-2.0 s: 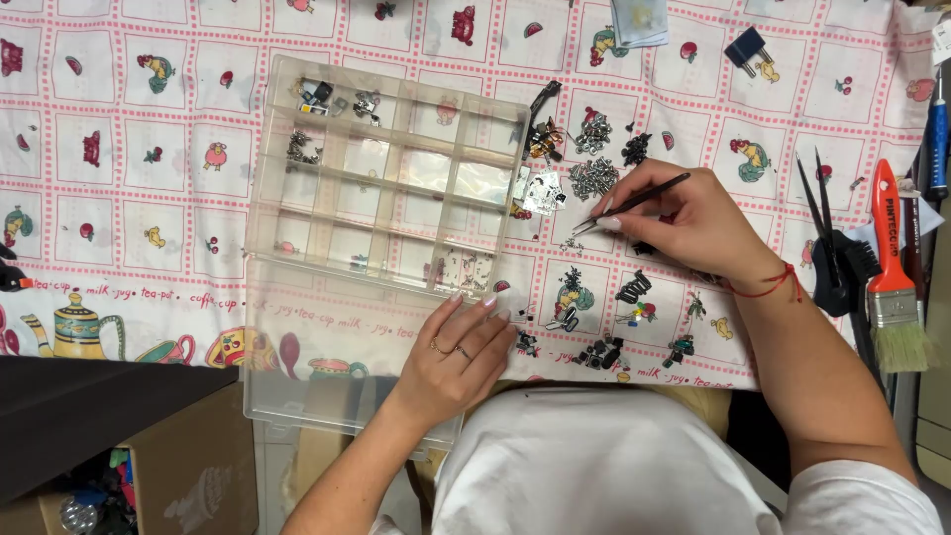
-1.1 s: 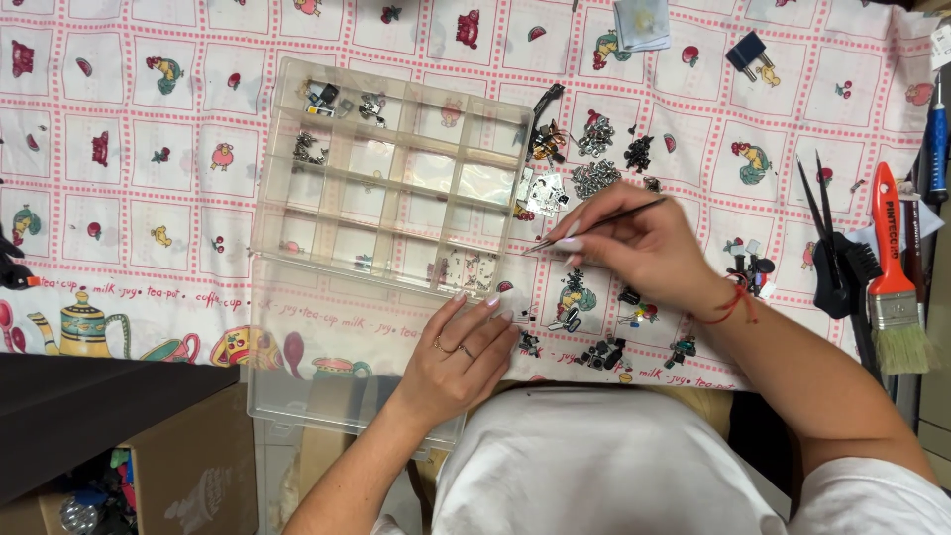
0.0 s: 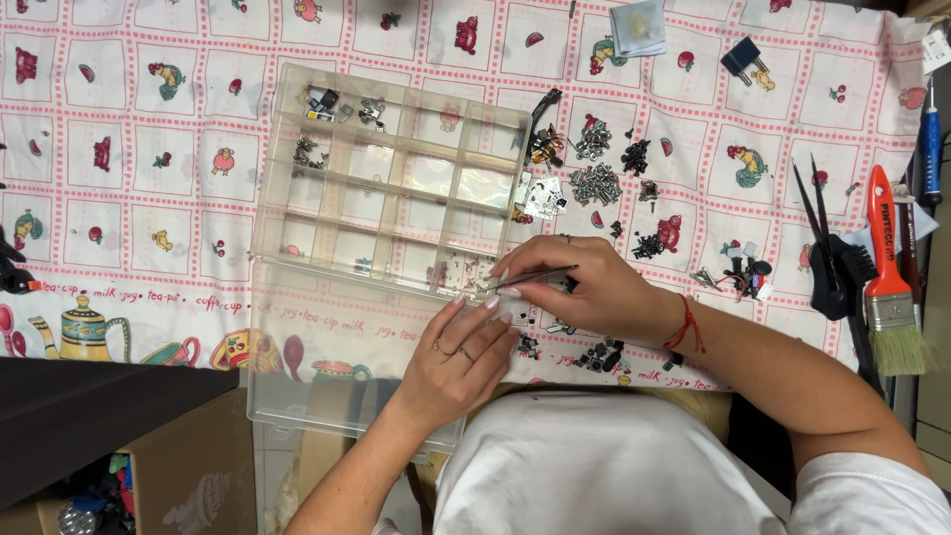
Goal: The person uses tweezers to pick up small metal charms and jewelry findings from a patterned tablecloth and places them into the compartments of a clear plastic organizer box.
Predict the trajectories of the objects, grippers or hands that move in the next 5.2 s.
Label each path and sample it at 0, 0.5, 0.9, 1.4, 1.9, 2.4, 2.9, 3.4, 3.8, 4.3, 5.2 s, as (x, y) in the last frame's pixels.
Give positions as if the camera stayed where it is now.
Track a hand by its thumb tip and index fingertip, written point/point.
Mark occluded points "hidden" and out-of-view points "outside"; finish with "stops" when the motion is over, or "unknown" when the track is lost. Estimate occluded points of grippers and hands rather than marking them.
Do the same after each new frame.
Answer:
black fine-tipped tweezers: (530, 278) (537, 256) (596, 224) (669, 171) (684, 150) (691, 147) (682, 155) (638, 198) (625, 211) (621, 216) (627, 210)
right hand: (513, 286)/(507, 278) (514, 278)/(513, 260) (568, 242)/(572, 223) (630, 192)/(643, 170) (660, 156)/(665, 146) (677, 149)/(683, 141) (649, 166)/(667, 147) (606, 222)/(610, 204) (602, 232)/(600, 218) stops

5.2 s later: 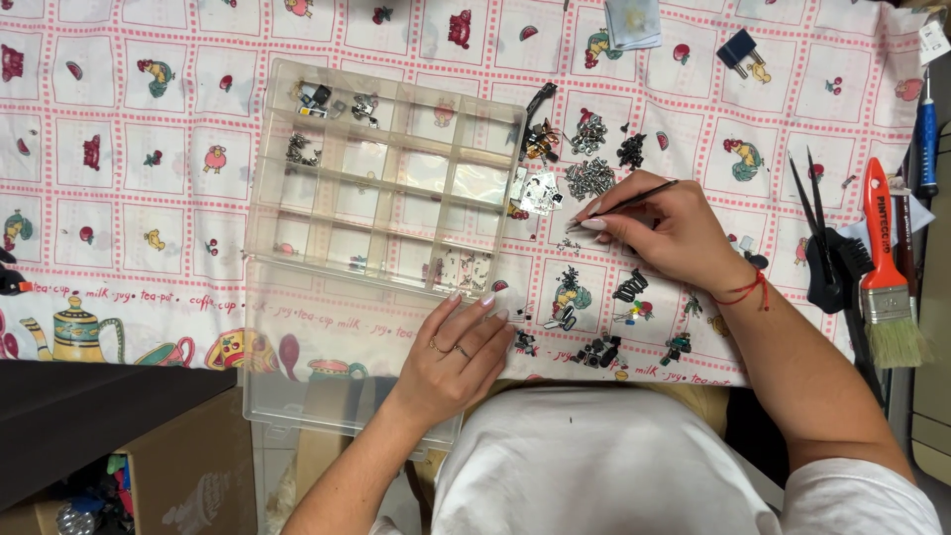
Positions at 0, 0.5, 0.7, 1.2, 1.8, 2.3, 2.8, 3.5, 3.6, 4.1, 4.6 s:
black fine-tipped tweezers: (624, 204) (617, 208) (618, 209) (624, 211) (551, 248) (644, 212) (668, 195) (629, 215) (633, 211) (541, 241) (602, 202)
left hand: (506, 342)/(516, 329) (508, 344)/(515, 329) (508, 344)/(515, 329) (509, 344)/(517, 331) (536, 491)/(506, 452) (563, 461)/(509, 418) (442, 385)/(411, 345) (406, 329)/(396, 351) (425, 322)/(419, 314) (458, 304)/(423, 247) (462, 305)/(427, 250)
right hand: (598, 219)/(597, 213) (590, 227)/(591, 217) (592, 226)/(590, 216) (590, 233)/(592, 221) (525, 261)/(519, 247) (603, 229)/(617, 210) (628, 215)/(640, 197) (603, 232)/(602, 217) (604, 230)/(606, 212) (515, 270)/(516, 244) (565, 225)/(572, 202)

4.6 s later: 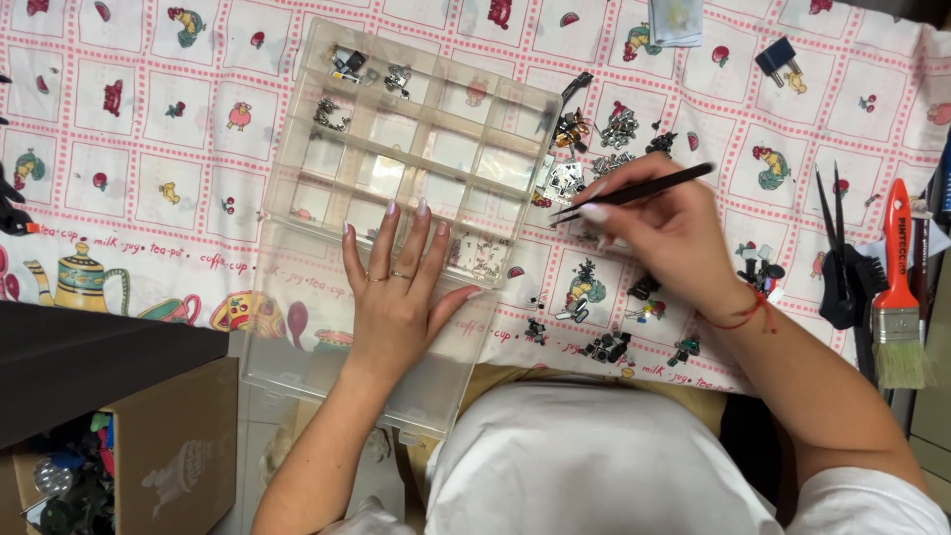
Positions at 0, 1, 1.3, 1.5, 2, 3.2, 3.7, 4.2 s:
black fine-tipped tweezers: (632, 193) (642, 208) (653, 203) (622, 227) (532, 263) (697, 232) (663, 245) (670, 246)
left hand: (478, 285)/(449, 226) (356, 252)/(348, 217) (101, 231)/(141, 237) (21, 259)/(69, 294) (101, 196)/(132, 262) (101, 190)/(142, 253) stops
right hand: (591, 213)/(601, 191) (617, 219)/(619, 211) (622, 214)/(620, 205) (591, 239)/(588, 225) (506, 271)/(505, 257) (662, 235)/(672, 223) (633, 246)/(638, 235) (644, 247)/(646, 241)

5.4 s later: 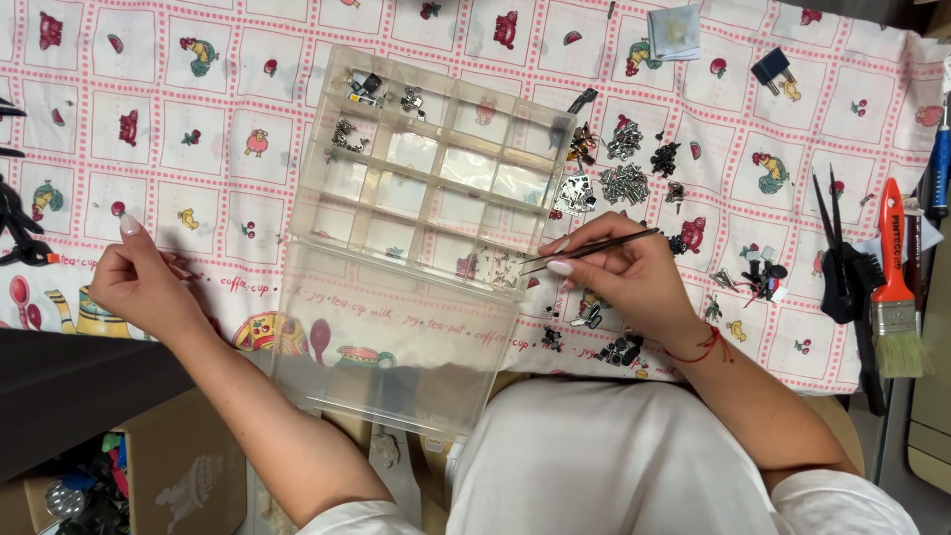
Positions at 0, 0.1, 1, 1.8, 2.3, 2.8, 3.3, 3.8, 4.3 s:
black fine-tipped tweezers: (591, 248) (606, 238) (672, 235) (676, 233) (679, 229) (581, 250) (639, 225) (716, 209) (676, 226)
right hand: (563, 268)/(568, 254) (577, 256)/(589, 243) (643, 248)/(655, 236) (646, 244)/(659, 232) (645, 242)/(668, 230) (552, 272)/(562, 257) (602, 245)/(619, 225) (676, 231)/(699, 210) (650, 243)/(650, 231)

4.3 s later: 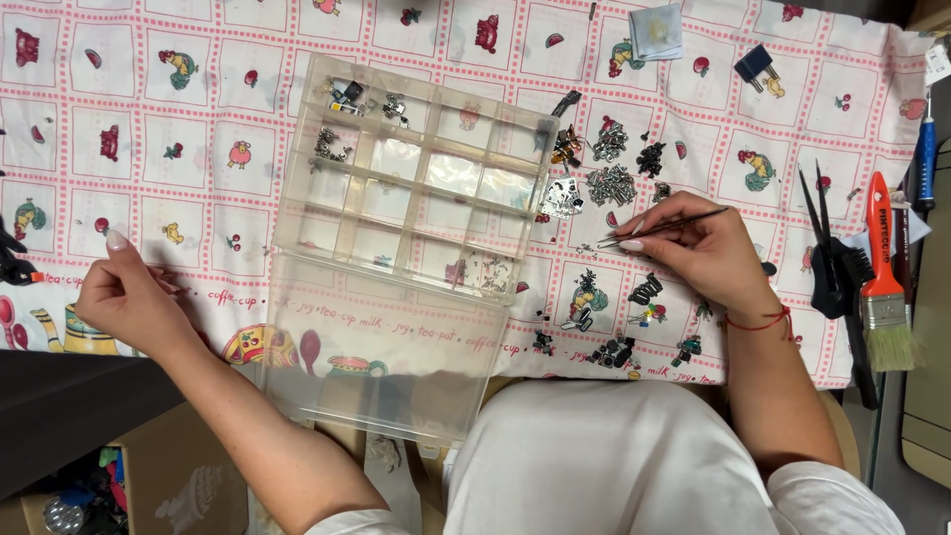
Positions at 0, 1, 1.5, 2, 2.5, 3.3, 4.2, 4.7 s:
black fine-tipped tweezers: (663, 226) (579, 250) (578, 248) (591, 241) (648, 232) (644, 239) (655, 246) (595, 286)
right hand: (637, 243)/(637, 232) (553, 269)/(563, 256) (551, 268)/(564, 251) (562, 262)/(577, 244) (632, 245)/(624, 232) (618, 246)/(616, 241) (621, 252)/(637, 245) (560, 298)/(588, 293)

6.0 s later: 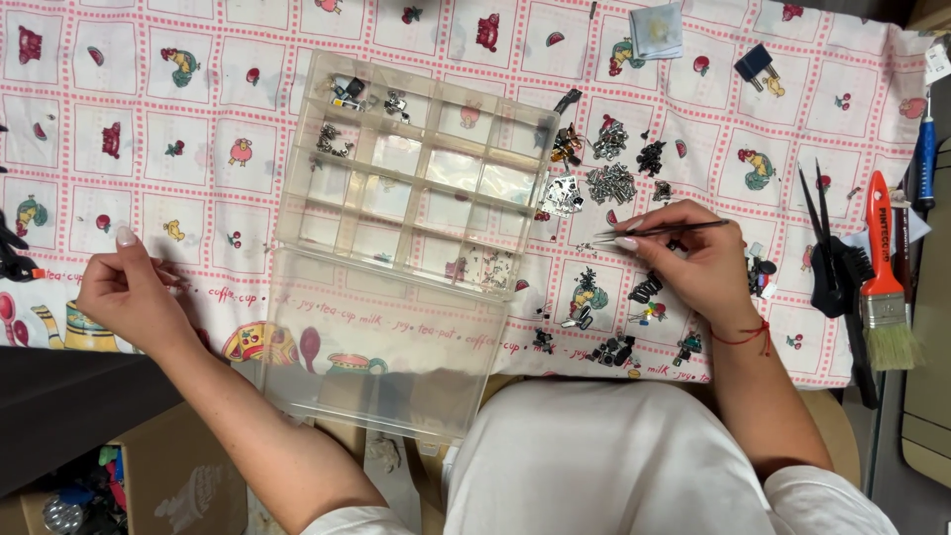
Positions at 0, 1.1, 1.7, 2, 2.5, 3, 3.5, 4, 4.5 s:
black fine-tipped tweezers: (660, 232) (660, 232) (572, 261) (576, 260) (574, 264) (570, 269) (673, 221) (668, 233) (659, 236)
left hand: (119, 231)/(147, 276) (118, 230)/(148, 274) (119, 231)/(146, 276) (32, 295)/(69, 312) (52, 292)/(67, 303) (15, 315)/(81, 351) (4, 359)/(72, 366) (4, 350)/(73, 363) (3, 351)/(70, 363)
right hand: (629, 243)/(640, 230) (623, 245)/(642, 233) (544, 277)/(555, 267) (552, 275)/(560, 266) (548, 278)/(554, 267) (546, 282)/(551, 273) (632, 235)/(656, 217) (644, 244)/(648, 235) (637, 243)/(639, 239)

